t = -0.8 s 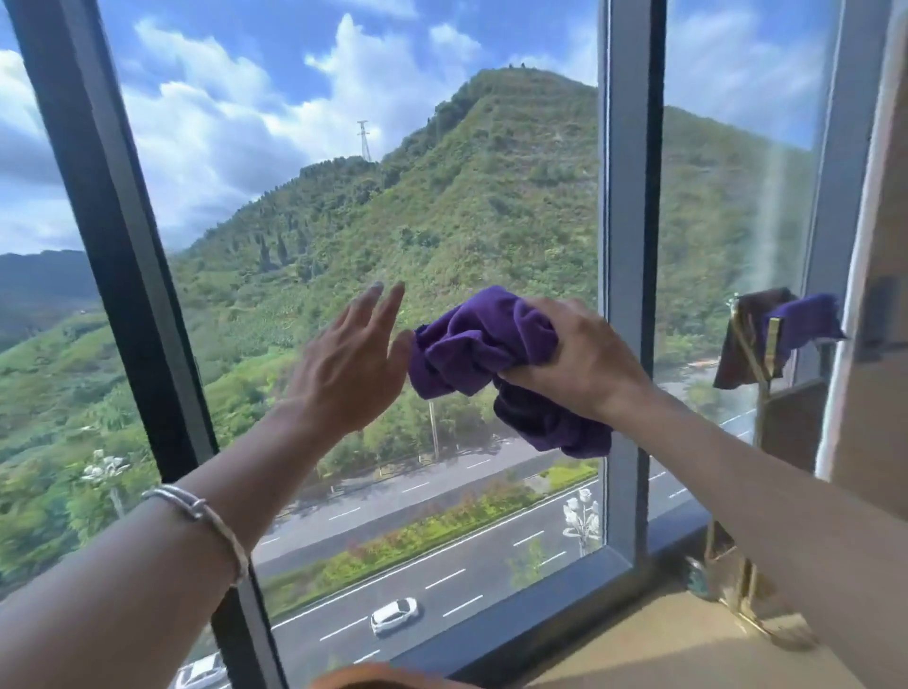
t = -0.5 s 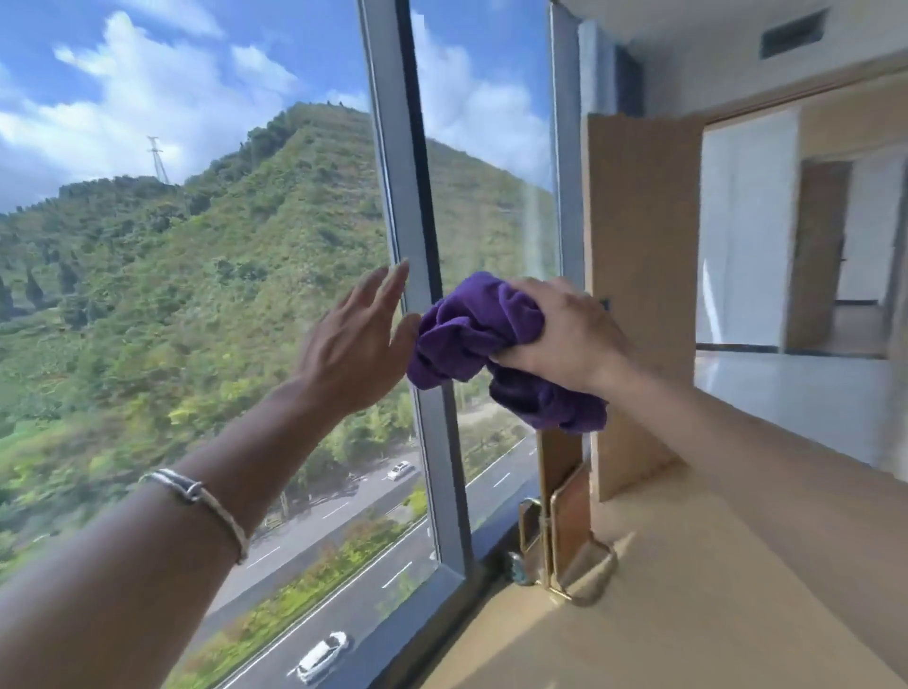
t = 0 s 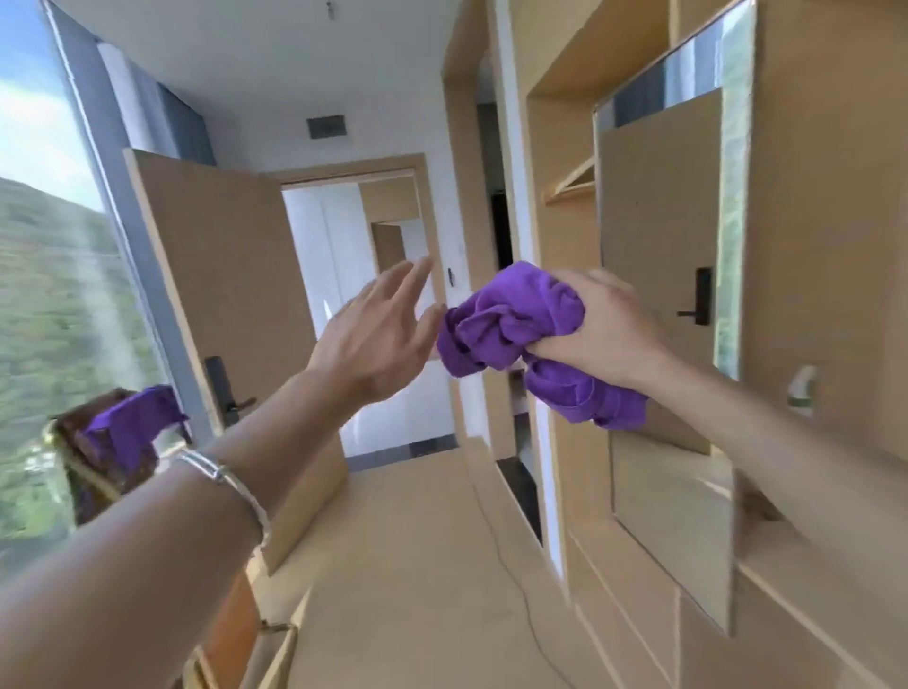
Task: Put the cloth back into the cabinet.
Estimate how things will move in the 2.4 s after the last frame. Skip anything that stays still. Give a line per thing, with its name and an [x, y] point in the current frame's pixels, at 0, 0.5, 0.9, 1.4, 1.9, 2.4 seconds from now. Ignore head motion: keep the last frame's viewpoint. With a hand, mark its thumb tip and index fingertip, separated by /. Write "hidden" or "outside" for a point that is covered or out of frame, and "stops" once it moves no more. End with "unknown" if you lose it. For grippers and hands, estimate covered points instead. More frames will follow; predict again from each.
crumpled purple cloth: [531, 338] [761, 343] outside outside outside outside
left hand: [444, 296]/[431, 241] [647, 305]/[646, 255] [896, 369]/outside outside outside outside
right hand: [521, 347]/[529, 280] [746, 352]/[771, 287] outside outside outside outside

